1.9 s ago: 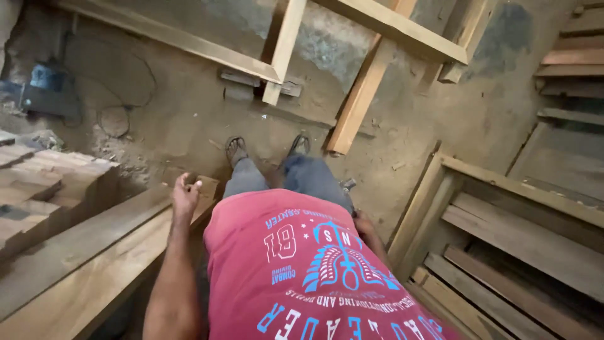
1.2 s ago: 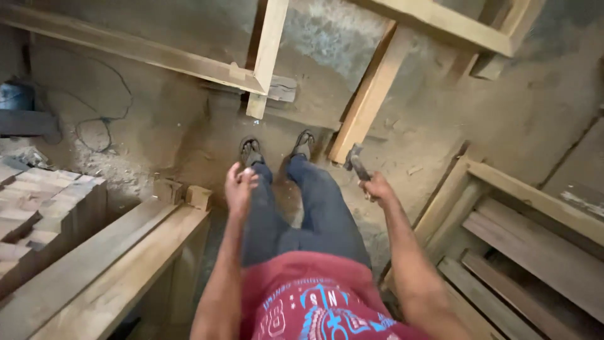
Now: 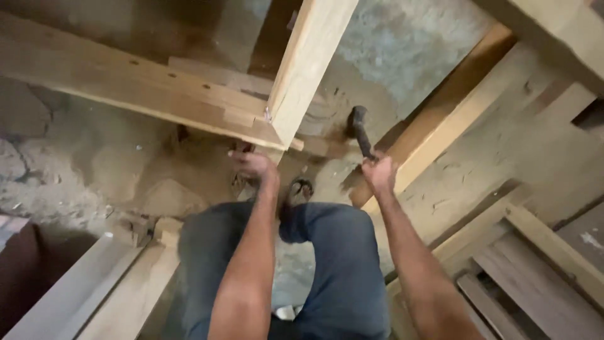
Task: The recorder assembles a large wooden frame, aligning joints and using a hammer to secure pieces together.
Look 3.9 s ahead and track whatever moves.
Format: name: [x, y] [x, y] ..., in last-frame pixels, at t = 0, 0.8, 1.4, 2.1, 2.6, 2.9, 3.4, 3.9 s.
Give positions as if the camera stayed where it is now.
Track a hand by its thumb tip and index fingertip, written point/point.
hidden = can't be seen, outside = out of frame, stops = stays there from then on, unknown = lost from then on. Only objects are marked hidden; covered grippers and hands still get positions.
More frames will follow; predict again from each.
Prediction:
dark metal hammer: [361, 136] [381, 155] [385, 180] hidden hidden hidden hidden hidden
left hand: [229, 156]/[239, 157] [220, 160]/[228, 152] [229, 159]/[234, 145] [237, 134]/[236, 125] [240, 143]/[240, 126] [247, 152]/[242, 133] [246, 155]/[243, 139] [250, 150]/[247, 137]
right hand: [365, 162]/[372, 155] [391, 169]/[394, 157] [389, 189]/[394, 179] [388, 188]/[377, 179] [384, 194]/[373, 188] [384, 171]/[377, 166] [302, 145]/[315, 124] [300, 106]/[305, 91]

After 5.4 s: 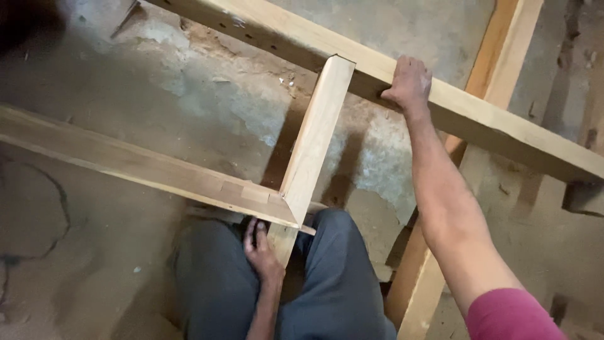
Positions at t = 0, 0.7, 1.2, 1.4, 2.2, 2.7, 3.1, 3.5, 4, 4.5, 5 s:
left hand: [260, 225]/[258, 217] [250, 228]/[249, 217] [249, 228]/[251, 217] [253, 227]/[253, 220] [266, 238]/[266, 230] [274, 231]/[269, 224] [276, 224]/[266, 223] [269, 225]/[263, 222] [269, 233]/[262, 228] [269, 232]/[261, 226] [271, 227]/[262, 219]
right hand: [384, 92]/[399, 65] [378, 99]/[396, 72] [375, 97]/[396, 73] [376, 97]/[402, 76] [292, 184]/[332, 160] [299, 179]/[347, 163] [300, 182]/[347, 164] [299, 181]/[347, 163] [295, 180]/[344, 161] [296, 176]/[345, 159] [299, 170]/[346, 152]

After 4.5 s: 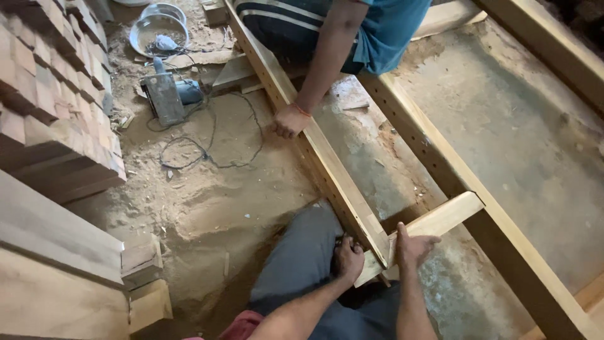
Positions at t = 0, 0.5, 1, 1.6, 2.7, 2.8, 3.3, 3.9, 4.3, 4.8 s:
left hand: [356, 244]/[351, 238] [357, 244]/[353, 235] [358, 242]/[353, 234] [365, 245]/[362, 240] [377, 236]/[372, 238] [376, 236]/[372, 239] [352, 245]/[360, 244] [346, 254]/[357, 251] [349, 257]/[358, 250] [352, 258]/[361, 252]
right hand: [399, 225]/[444, 240] [403, 223]/[445, 239] [404, 224]/[441, 237] [414, 245]/[424, 248] [420, 251]/[411, 251] [419, 252]/[410, 253] [424, 258]/[424, 265] [477, 246]/[472, 242] [420, 264]/[413, 275] [424, 269]/[428, 263]

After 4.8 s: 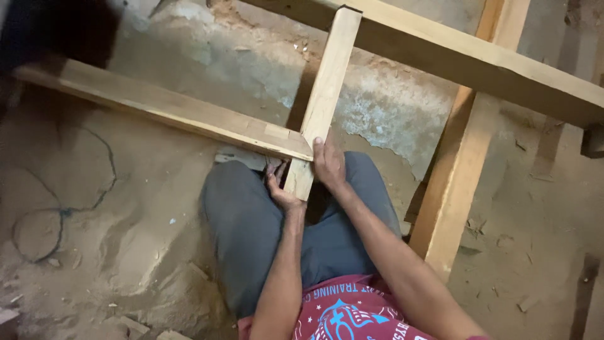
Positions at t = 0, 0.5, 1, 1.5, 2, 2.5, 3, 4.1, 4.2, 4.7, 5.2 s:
right hand: [320, 137]/[322, 127] [316, 138]/[329, 124] [316, 139]/[326, 125] [314, 141]/[321, 133] [314, 137]/[321, 136] stops

